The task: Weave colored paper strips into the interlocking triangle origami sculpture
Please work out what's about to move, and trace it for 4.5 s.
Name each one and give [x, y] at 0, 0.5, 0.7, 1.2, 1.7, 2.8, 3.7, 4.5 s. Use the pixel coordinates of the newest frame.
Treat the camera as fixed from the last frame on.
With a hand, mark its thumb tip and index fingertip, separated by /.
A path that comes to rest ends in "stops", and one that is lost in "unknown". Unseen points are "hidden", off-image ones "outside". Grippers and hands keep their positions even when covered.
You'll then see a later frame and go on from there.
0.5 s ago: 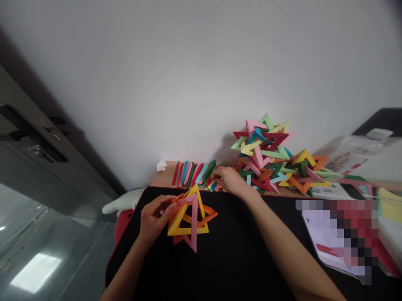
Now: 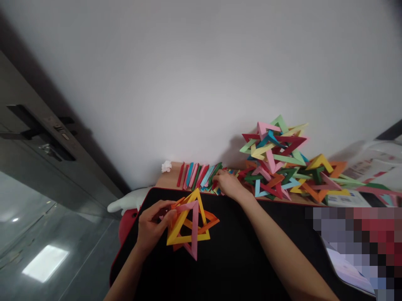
yellow, pink and orange interlocking triangle origami: [192, 224] [192, 223] [194, 222] [195, 219] [196, 215] [193, 216] stops
right hand: [214, 183]/[213, 181] [219, 187]/[210, 184] [217, 189]/[207, 184] [216, 183]/[210, 182] [215, 181]/[217, 175] [216, 181]/[219, 173] [218, 186]/[218, 177] [196, 189]/[192, 177]

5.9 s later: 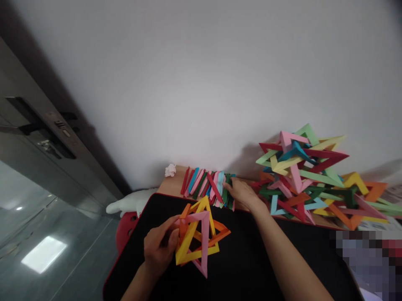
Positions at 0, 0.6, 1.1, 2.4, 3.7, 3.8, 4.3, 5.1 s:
yellow, pink and orange interlocking triangle origami: [200, 237] [200, 235] [200, 236] [195, 264] [187, 262] [187, 264] [192, 219] [189, 259]
left hand: [176, 228]/[179, 219] [177, 228]/[179, 218] [179, 227]/[180, 212] [185, 222]/[191, 218] [192, 247]/[196, 233] [193, 248]/[195, 232] [189, 259]/[204, 247] [173, 209]/[172, 204]
right hand: [224, 183]/[228, 184] [228, 218]/[225, 216] [219, 233]/[216, 224] [208, 264]/[208, 250] [193, 247]/[195, 240] [193, 248]/[195, 241] [208, 257]/[199, 251] [233, 270]/[233, 256]

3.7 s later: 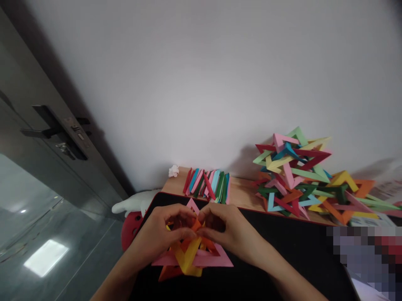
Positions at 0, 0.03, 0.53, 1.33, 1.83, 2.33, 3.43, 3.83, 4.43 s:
yellow, pink and orange interlocking triangle origami: [190, 244] [190, 245] [195, 210] [192, 248] [196, 238] stops
left hand: [195, 232]/[198, 221] [195, 233]/[197, 220] [192, 243]/[205, 232] [177, 204]/[176, 200] [178, 207]/[182, 209] stops
right hand: [195, 232]/[197, 227] [196, 233]/[197, 227] [208, 239]/[200, 237] [232, 258]/[232, 247] [221, 199]/[216, 199] [223, 199]/[218, 195] [220, 200]/[214, 199] [218, 197]/[214, 198] [230, 177]/[225, 179]

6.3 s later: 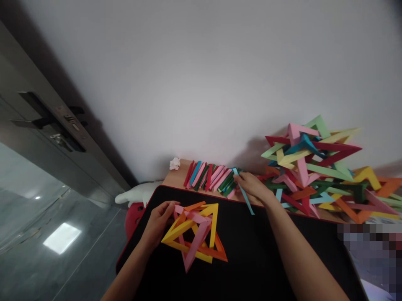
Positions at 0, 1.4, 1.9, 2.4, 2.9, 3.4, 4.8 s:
light blue folded paper strip: [243, 192] [223, 179] [220, 185] [220, 185] [220, 185] [220, 185] hidden
right hand: [235, 175]/[236, 184] [229, 186]/[225, 185] [239, 192]/[235, 183] [240, 184]/[231, 184] [227, 187]/[223, 187] [237, 166]/[236, 166] [241, 183]/[236, 184]

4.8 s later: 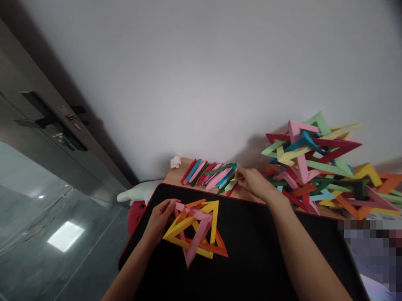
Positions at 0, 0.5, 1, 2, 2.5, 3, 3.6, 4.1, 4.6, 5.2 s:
yellow, pink and orange interlocking triangle origami: [197, 230] [196, 230] [196, 231] [197, 230] [199, 236] [200, 243] [201, 246] stops
pale yellow folded paper strip: [231, 185] [230, 184] [226, 175] [234, 176] [260, 187] [230, 197] [224, 224] [229, 240] [212, 240] [208, 242]
left hand: [179, 201]/[180, 204] [178, 201]/[180, 203] [178, 201]/[180, 203] [177, 202]/[179, 202] [181, 204]/[183, 205] [178, 214]/[180, 214] [181, 226]/[185, 210] [189, 234]/[194, 217] stops
right hand: [242, 181]/[236, 181] [233, 178]/[227, 177] [224, 176]/[221, 171] [231, 174]/[228, 168] [267, 180]/[275, 160] [248, 197]/[247, 185] [247, 240]/[239, 232] [255, 255]/[248, 250] [237, 252]/[229, 246] [235, 266]/[222, 252]

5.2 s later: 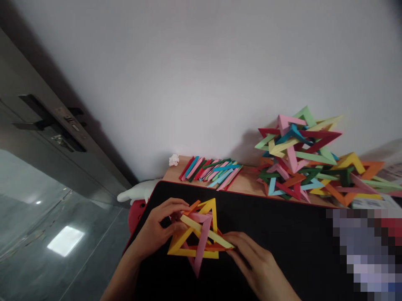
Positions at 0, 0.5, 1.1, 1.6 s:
pale yellow folded paper strip: [207, 232] [204, 227] [199, 225] [193, 222]
right hand: [232, 250]/[219, 239] [230, 245]/[218, 236] [194, 219]/[193, 216] [188, 220]/[187, 218]

